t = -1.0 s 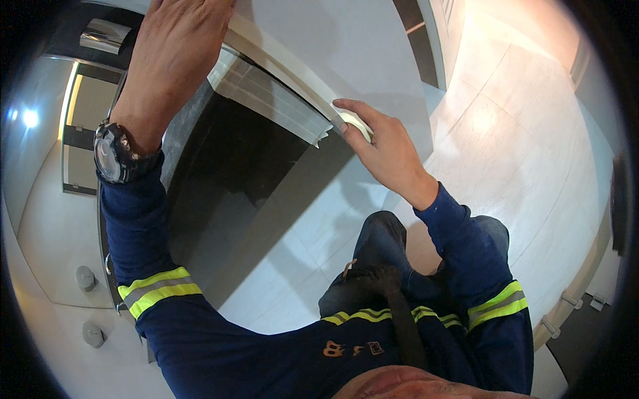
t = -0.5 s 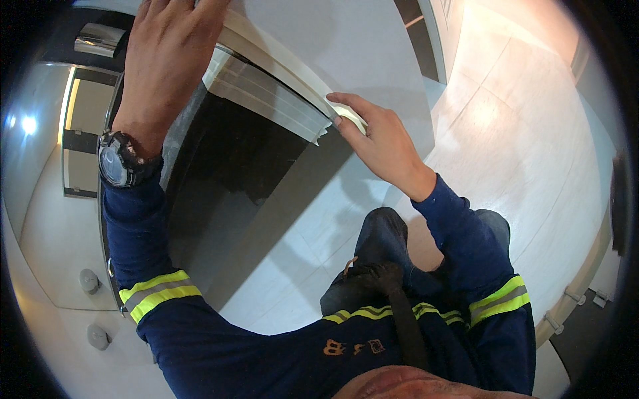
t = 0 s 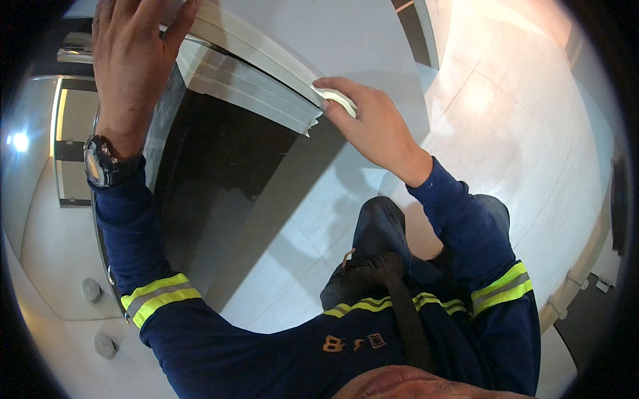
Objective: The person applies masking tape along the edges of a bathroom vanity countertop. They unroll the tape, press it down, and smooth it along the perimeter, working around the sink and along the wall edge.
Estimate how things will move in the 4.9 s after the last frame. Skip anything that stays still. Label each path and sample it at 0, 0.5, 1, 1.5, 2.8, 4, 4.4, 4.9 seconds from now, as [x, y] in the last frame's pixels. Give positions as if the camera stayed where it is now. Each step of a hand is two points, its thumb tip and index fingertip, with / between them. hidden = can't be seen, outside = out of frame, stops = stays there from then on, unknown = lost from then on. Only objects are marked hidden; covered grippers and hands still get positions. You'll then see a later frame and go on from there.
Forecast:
roll of cream masking tape: [335, 103] [327, 101] [354, 117] [342, 112] [349, 119] [385, 72] [369, 87] [381, 168]
left hand: [163, 12]/outside [213, 42]/outside [274, 120]/[298, 48] [303, 140]/[322, 82] [327, 134]/[344, 90] [276, 155]/[250, 90] [237, 128]/[180, 93] [270, 157]/[220, 110]
right hand: [331, 102]/[323, 86] [320, 99]/[314, 84] [363, 105]/[348, 94] [341, 96]/[333, 92] [343, 111]/[343, 97] [377, 66]/[382, 67] [363, 86]/[369, 85] [381, 155]/[382, 161]

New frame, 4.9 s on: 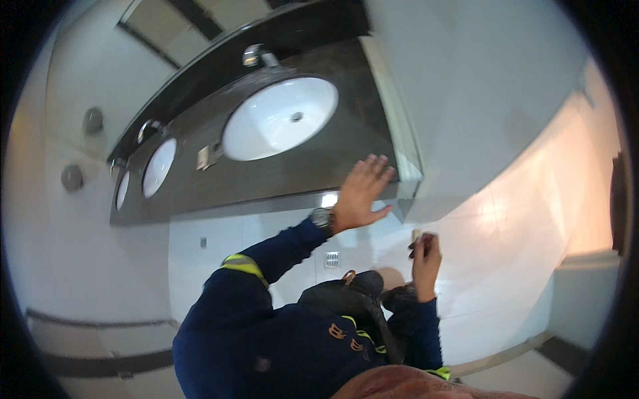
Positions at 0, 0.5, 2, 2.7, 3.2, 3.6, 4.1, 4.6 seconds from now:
roll of cream masking tape: [416, 242] [304, 272] [97, 282] [127, 295] [130, 299] [98, 268] [94, 238] [96, 223]
left hand: [389, 207]/[390, 169] [295, 311]/[294, 279] [98, 283]/[98, 283] [125, 295]/[128, 295] [128, 298]/[131, 299] [99, 270]/[99, 269] [95, 241]/[94, 239] [96, 225]/[96, 223]
right hand: [421, 239]/[418, 240] [300, 273]/[304, 268] [103, 268]/[105, 268] [154, 201]/[157, 198] [173, 195]/[179, 191] [101, 253]/[107, 253] [97, 233]/[99, 232] [99, 215]/[101, 215]

